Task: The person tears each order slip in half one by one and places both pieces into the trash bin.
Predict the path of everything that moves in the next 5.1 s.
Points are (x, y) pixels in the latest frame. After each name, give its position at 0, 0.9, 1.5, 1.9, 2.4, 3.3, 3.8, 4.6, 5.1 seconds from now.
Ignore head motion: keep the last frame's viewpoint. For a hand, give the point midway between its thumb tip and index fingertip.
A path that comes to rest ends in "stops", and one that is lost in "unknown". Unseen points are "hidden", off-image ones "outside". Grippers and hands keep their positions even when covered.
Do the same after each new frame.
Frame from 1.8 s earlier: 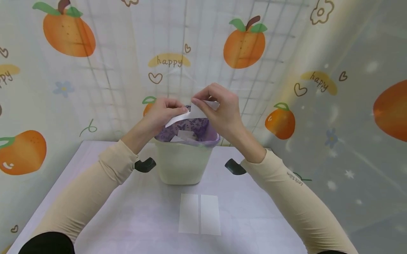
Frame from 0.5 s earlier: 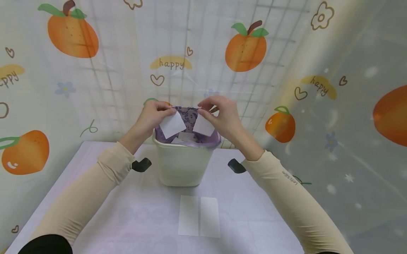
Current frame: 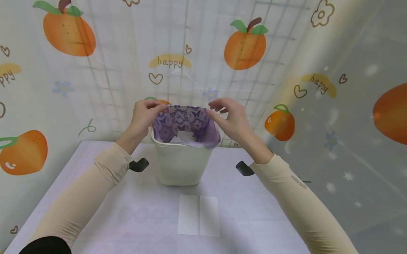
left hand: (180, 107) (165, 106) (162, 126) (161, 136) (162, 145) (165, 162) (165, 169) (168, 173) (170, 175)
right hand: (221, 110) (239, 129) (242, 143) (242, 151) (236, 159) (235, 172) (232, 178) stops

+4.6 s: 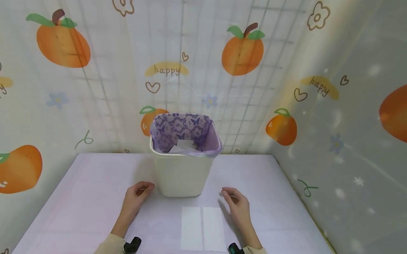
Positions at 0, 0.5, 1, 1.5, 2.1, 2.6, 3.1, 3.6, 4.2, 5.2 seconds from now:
white paper order slip: (191, 228) (191, 228) (191, 228) (191, 228) (192, 227) (193, 229) (191, 217) (192, 206) (193, 207) (190, 221)
left hand: (168, 183) (171, 185) (180, 194) (193, 203) (200, 207) (200, 216) (198, 207) (198, 200) (201, 205) (202, 208)
right hand: (235, 188) (236, 187) (235, 187) (234, 188) (233, 188) (232, 190) (227, 196) (219, 201) (219, 203) (213, 213)

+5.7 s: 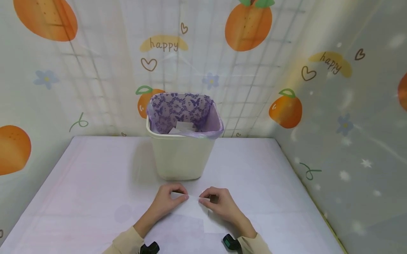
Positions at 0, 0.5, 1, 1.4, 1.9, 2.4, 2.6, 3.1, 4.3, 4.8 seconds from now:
white paper order slip: (191, 206) (191, 205) (191, 204) (191, 204) (191, 204) (190, 204) (189, 203) (189, 200) (189, 168) (188, 154)
left hand: (202, 193) (202, 192) (202, 192) (202, 192) (202, 192) (202, 190) (202, 190) (202, 187) (203, 155) (203, 141)
right hand: (213, 196) (212, 196) (213, 195) (214, 195) (213, 195) (209, 192) (207, 192) (205, 188) (207, 157) (208, 143)

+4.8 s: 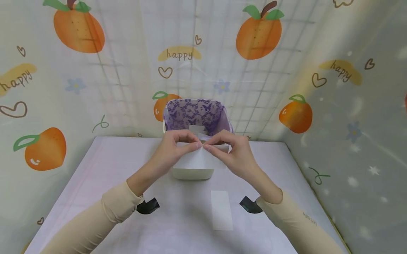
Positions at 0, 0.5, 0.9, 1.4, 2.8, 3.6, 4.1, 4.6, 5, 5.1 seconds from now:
white paper order slip: (200, 156) (203, 142) (202, 130) (200, 116) (210, 114) hidden hidden hidden hidden hidden
left hand: (214, 144) (216, 129) (215, 118) (214, 106) (204, 110) (190, 104) (178, 106) (173, 123) (170, 132) (170, 135)
right hand: (219, 146) (221, 131) (220, 119) (217, 107) (226, 89) (250, 106) (257, 118) (261, 135) (262, 146) (261, 149)

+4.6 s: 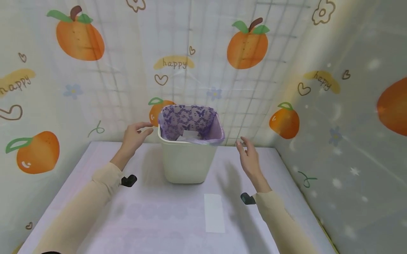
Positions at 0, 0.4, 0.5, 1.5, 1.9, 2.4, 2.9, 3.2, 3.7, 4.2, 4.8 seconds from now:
white paper order slip: (214, 213) (214, 213) (214, 213) (214, 213) (214, 213) (214, 213) (213, 212) (214, 212) (213, 215) (202, 216) (201, 216)
left hand: (168, 127) (165, 135) (165, 138) (169, 159) (165, 161) (165, 164) (166, 165) (168, 167) (168, 169) (171, 171) (180, 181)
right hand: (251, 139) (252, 150) (252, 152) (243, 168) (235, 171) (223, 186) (217, 193) (217, 195) stops

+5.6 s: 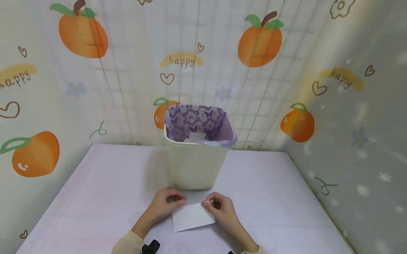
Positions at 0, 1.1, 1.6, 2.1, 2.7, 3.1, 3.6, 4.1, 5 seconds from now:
white paper order slip: (193, 217) (193, 220) (194, 222) (194, 222) (194, 223) (193, 218) (195, 204) (196, 188) (199, 163)
left hand: (199, 197) (204, 207) (206, 208) (206, 208) (207, 209) (207, 203) (208, 191) (209, 175) (213, 150)
right hand: (217, 199) (209, 208) (210, 209) (210, 210) (210, 211) (209, 207) (211, 194) (212, 179) (218, 155)

